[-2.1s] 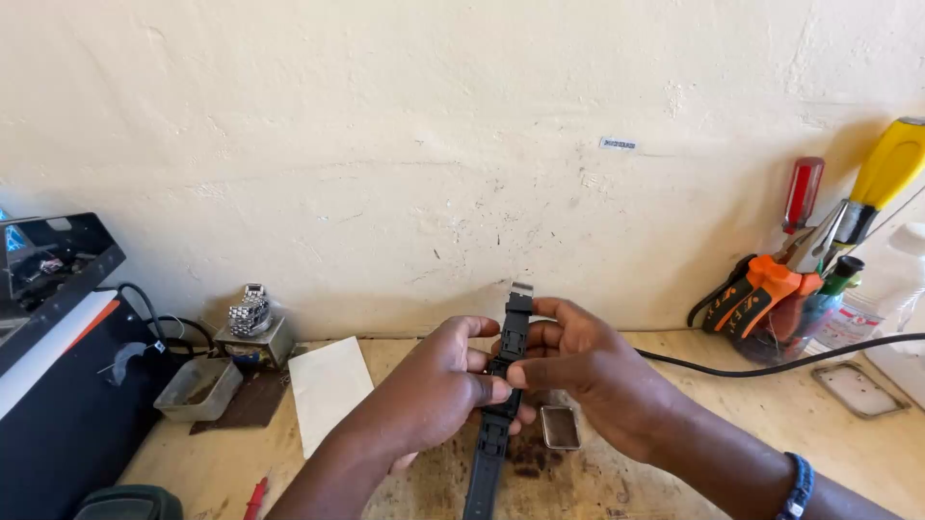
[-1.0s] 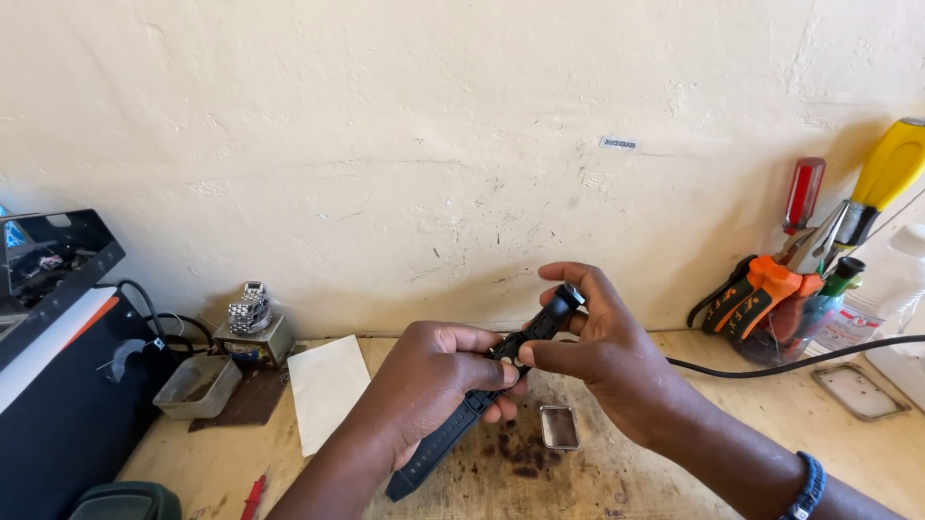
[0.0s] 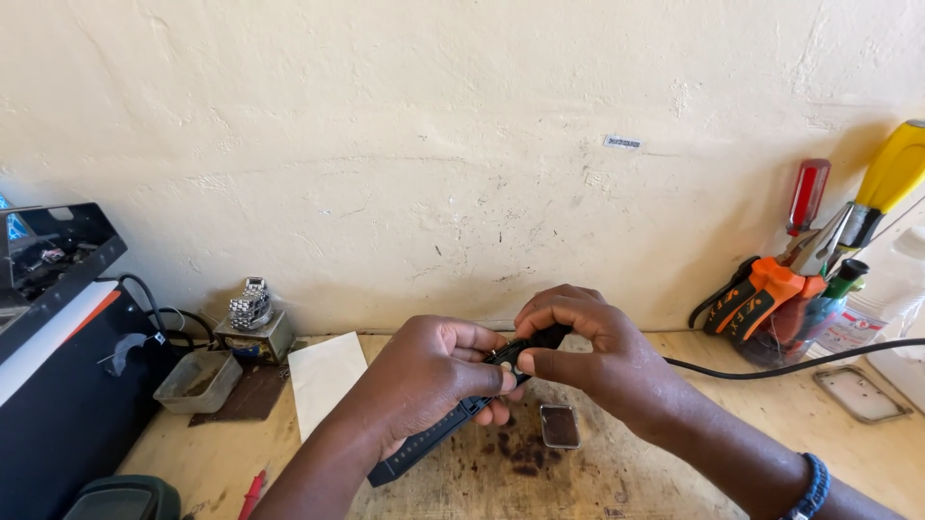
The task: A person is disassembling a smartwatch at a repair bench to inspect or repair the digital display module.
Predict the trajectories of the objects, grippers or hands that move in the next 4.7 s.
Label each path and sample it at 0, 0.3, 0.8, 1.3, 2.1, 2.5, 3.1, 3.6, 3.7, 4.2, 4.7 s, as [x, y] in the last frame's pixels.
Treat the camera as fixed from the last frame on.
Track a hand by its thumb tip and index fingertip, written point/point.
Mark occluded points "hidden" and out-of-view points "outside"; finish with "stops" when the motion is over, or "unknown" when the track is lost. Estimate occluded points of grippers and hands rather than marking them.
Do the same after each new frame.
black digital smartwatch with strap: [510, 364] [514, 384] [521, 374] [515, 367] [511, 330] [504, 331] [505, 328] [509, 328] [509, 328] [502, 336] [503, 339]
left hand: [516, 379]/[529, 364] [510, 406]/[525, 374] [506, 394]/[506, 333] [510, 383]/[509, 326] [499, 346]/[514, 359] [497, 333]/[498, 338] [490, 323]/[493, 326] [493, 324]/[497, 325] [495, 322]/[497, 322] [491, 336]/[490, 333] [497, 345]/[506, 339]
right hand: [519, 358]/[520, 348] [522, 397]/[498, 355] [525, 397]/[503, 340] [521, 376]/[529, 375] [518, 344]/[534, 368] [505, 347]/[503, 367] [506, 354]/[506, 381] [506, 359]/[491, 382] [506, 358]/[493, 384] [491, 364]/[503, 386] [514, 350]/[510, 365]

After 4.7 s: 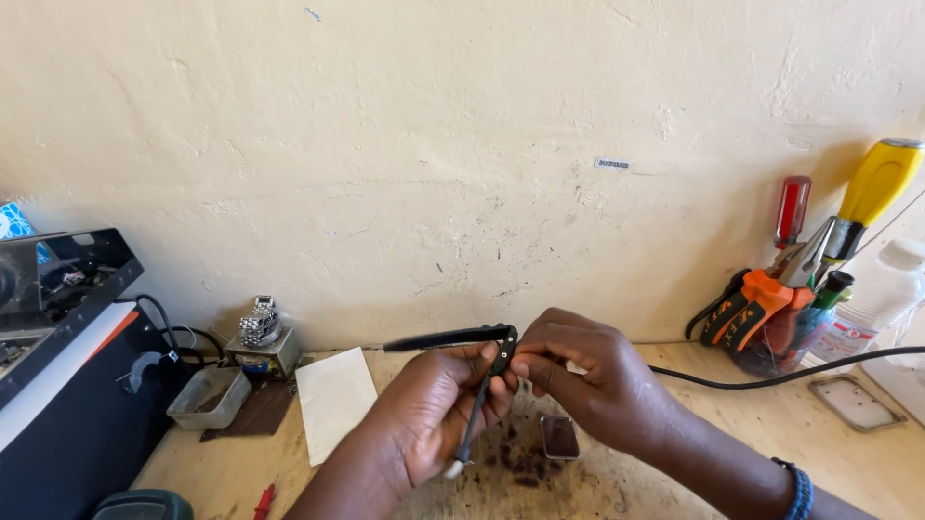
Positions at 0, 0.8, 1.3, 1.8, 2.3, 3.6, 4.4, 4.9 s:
black digital smartwatch with strap: [503, 351] [501, 373] [508, 376] [514, 385] [511, 381] [526, 356] [523, 349] [513, 353]
left hand: [498, 357]/[506, 351] [503, 373]/[518, 365] [508, 371]/[524, 374] [511, 377]/[528, 378] [509, 365]/[510, 366] [516, 372]/[535, 351] [518, 367]/[538, 357] [507, 368]/[528, 370]
right hand: [513, 361]/[510, 376] [521, 342]/[497, 353] [539, 364]/[497, 320] [546, 388]/[515, 304] [537, 370]/[522, 336] [539, 332]/[538, 335] [538, 326]/[539, 331] [535, 340]/[632, 219]

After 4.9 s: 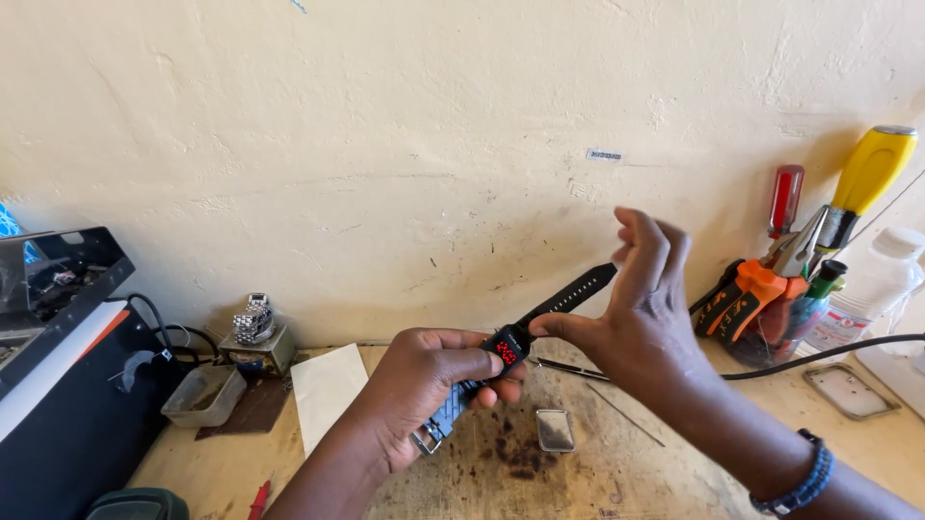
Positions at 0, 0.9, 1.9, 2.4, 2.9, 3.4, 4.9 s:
black digital smartwatch with strap: [506, 348] [522, 370] stops
left hand: [500, 364]/[521, 365] [508, 385]/[522, 388] stops
right hand: [528, 335]/[624, 212] [535, 396]/[515, 340] [531, 402]/[517, 359] stops

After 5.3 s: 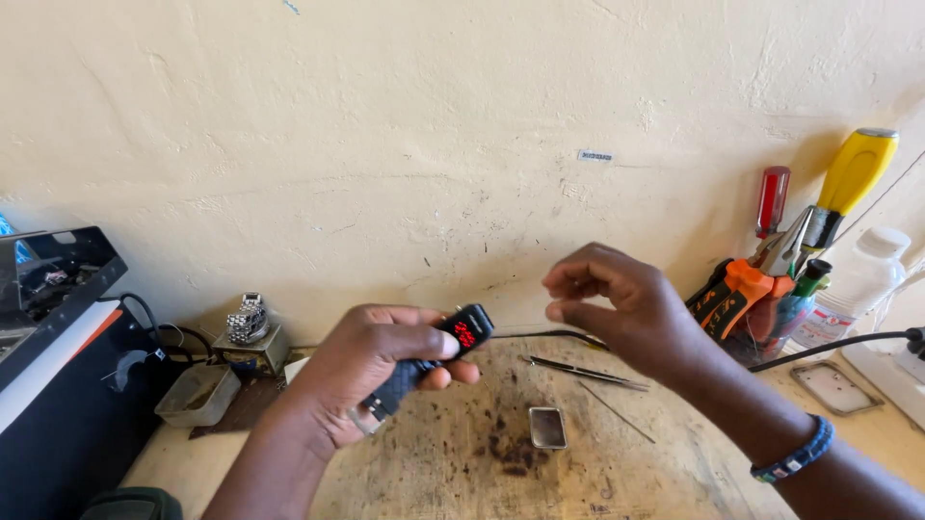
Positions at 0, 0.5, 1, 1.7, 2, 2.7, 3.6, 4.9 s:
black digital smartwatch with strap: [465, 329] [471, 376] [490, 379] [484, 383] [484, 384] [482, 385] [483, 376] [488, 378]
left hand: [452, 347]/[468, 338] [462, 397]/[481, 371] [484, 398]/[496, 369] [483, 403]/[508, 398] [488, 404]/[492, 418] [476, 402]/[506, 403] [484, 394]/[493, 359] [482, 399]/[498, 363]
right hand: [551, 313]/[550, 293] [536, 360]/[529, 366] [540, 327]/[536, 342] [500, 376]/[491, 338] [498, 375]/[491, 341] [533, 375]/[481, 353] [519, 409]/[524, 414] [529, 367]/[520, 369]

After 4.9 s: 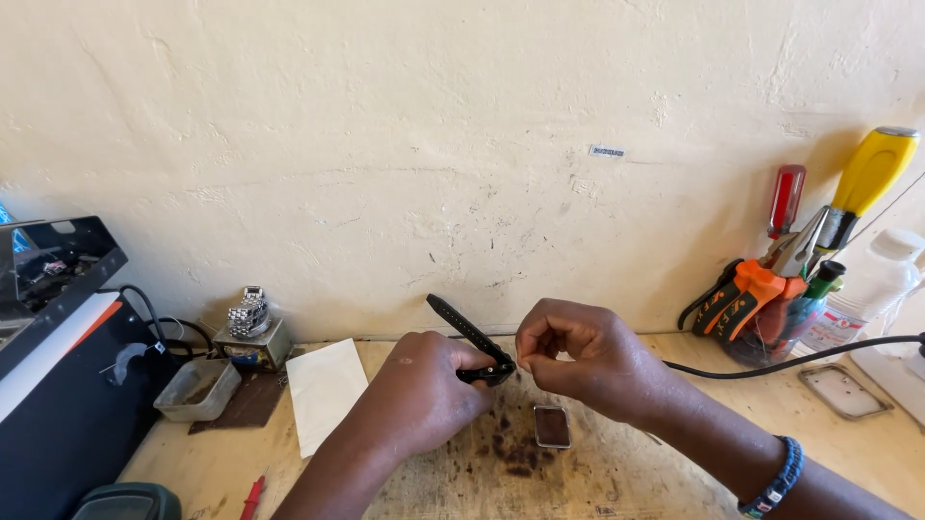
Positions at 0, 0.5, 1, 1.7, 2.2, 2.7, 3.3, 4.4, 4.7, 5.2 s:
black digital smartwatch with strap: [490, 373] [496, 374] [487, 379] [485, 379] [483, 379] [495, 374] [498, 377] [505, 367] [515, 381] [496, 346]
left hand: [484, 394]/[500, 358] [489, 388]/[506, 365] [488, 396]/[470, 413] [495, 391]/[468, 412] [490, 393]/[485, 411] [485, 403]/[512, 382] [489, 393]/[515, 378] [493, 380]/[512, 375] [509, 395]/[523, 386] [491, 362]/[506, 347]
right hand: [532, 362]/[523, 365] [523, 352]/[509, 355] [505, 379]/[498, 372] [501, 376]/[494, 367] [499, 376]/[489, 370] [515, 355]/[505, 349] [511, 360]/[487, 357] [520, 376]/[507, 354] [530, 391]/[536, 369] [514, 353]/[562, 317]

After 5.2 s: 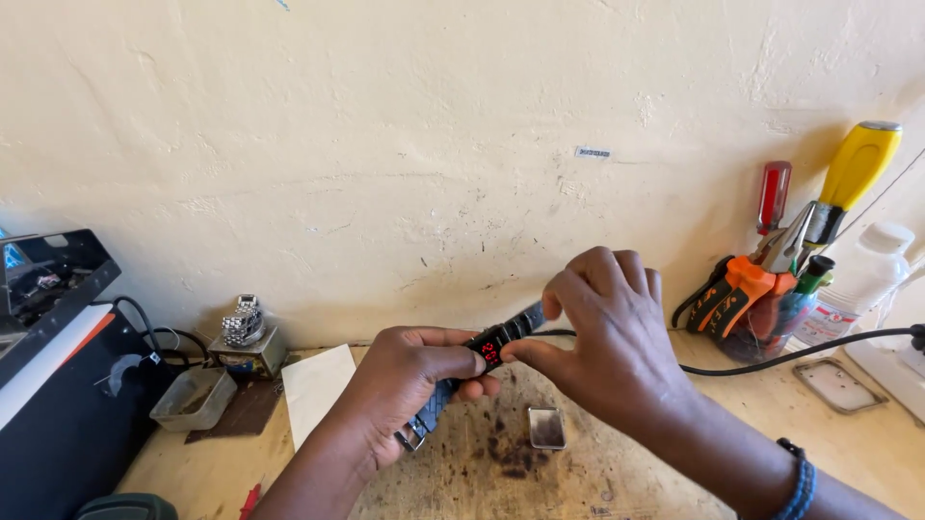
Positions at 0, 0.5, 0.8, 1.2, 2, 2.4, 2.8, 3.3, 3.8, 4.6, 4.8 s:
black digital smartwatch with strap: [490, 348] [493, 341] [494, 337] stops
left hand: [484, 364]/[500, 349] [486, 354]/[499, 335] [486, 349]/[504, 329] [491, 354]/[497, 330] [495, 363]/[483, 319] [496, 361]/[486, 324] [495, 363]/[487, 322] [495, 356]/[480, 313] [493, 350]/[495, 334] [496, 363]/[495, 340] [497, 364]/[496, 344]
right hand: [509, 355]/[555, 318] [501, 357]/[503, 358] [499, 352]/[503, 355] [499, 348]/[504, 360] [505, 341]/[517, 350] [505, 342]/[519, 353] [507, 345]/[521, 355] [515, 339]/[520, 343] stops

